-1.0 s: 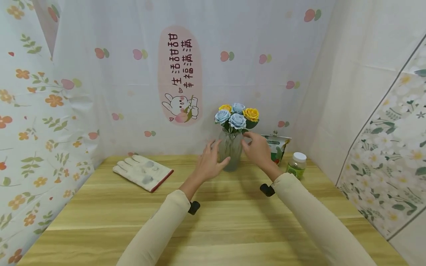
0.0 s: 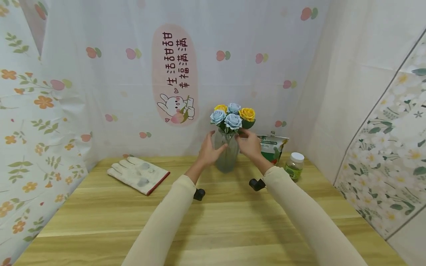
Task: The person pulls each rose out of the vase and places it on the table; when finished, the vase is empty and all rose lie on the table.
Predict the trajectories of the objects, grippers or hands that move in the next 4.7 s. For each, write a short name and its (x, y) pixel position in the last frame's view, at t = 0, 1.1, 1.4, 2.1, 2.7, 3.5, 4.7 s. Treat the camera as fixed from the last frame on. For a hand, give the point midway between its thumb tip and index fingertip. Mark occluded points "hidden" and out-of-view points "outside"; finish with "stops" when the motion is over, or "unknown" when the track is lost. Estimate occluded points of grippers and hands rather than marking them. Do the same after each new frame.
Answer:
yellow rose: (247, 115) (241, 117) (247, 113) (250, 111) (261, 102) (282, 89) (261, 124)
right hand: (239, 131) (234, 132) (237, 126) (238, 125) (246, 116) (260, 105) (258, 152)

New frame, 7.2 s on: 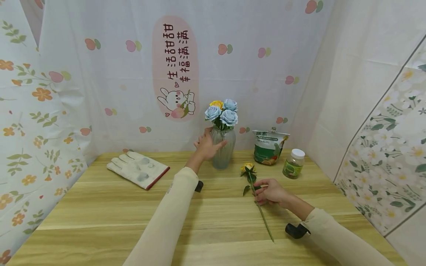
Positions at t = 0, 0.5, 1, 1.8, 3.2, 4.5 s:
light blue rose: (229, 118) (229, 118) (229, 118) (229, 118) (228, 118) (231, 110)
right hand: (257, 193) (259, 192) (255, 176) (236, 145) (228, 128) (230, 118)

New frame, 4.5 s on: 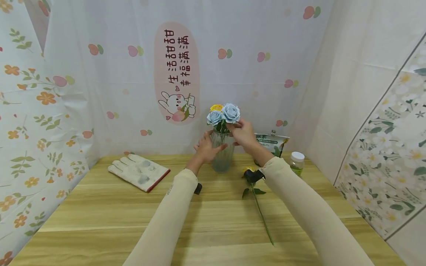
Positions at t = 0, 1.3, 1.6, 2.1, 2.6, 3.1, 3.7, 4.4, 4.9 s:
light blue rose: (231, 113) (225, 112) (222, 114) (214, 105) (227, 91) (234, 69) (233, 56) (230, 84) (236, 96)
right hand: (230, 122) (227, 128) (227, 129) (222, 125) (228, 115) (234, 100) (244, 96) (241, 119) (245, 128)

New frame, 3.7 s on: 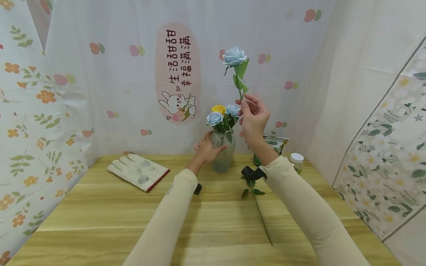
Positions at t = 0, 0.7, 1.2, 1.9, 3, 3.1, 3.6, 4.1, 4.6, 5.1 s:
light blue rose: (234, 58) (231, 85) (237, 97) (241, 119) (234, 157) (234, 159) (230, 167) (229, 171) (233, 171) (233, 172)
right hand: (245, 97) (242, 120) (246, 129) (241, 148) (237, 186) (237, 188) (236, 192) (235, 193) stops

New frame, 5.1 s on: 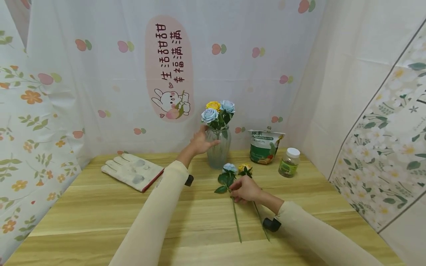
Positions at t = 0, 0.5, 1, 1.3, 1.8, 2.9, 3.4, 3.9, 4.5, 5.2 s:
light blue rose: (210, 116) (210, 116) (210, 116) (210, 116) (209, 116) (213, 110) (221, 105) (209, 112) (216, 111) (206, 110)
right hand: (232, 193) (237, 186) (224, 154) (216, 135) (215, 133) (219, 126) (222, 119) (217, 121) (219, 118) (215, 122)

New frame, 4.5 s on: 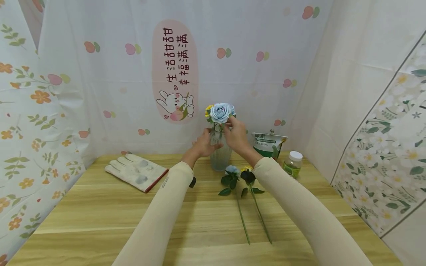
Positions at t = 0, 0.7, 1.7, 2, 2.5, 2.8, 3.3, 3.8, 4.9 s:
light blue rose: (220, 113) (210, 112) (219, 82) (222, 91) (228, 113) (228, 131) (224, 153) (221, 169) (213, 171)
right hand: (223, 120) (219, 124) (222, 117) (223, 130) (229, 150) (230, 165) (229, 188) (227, 198) (216, 195)

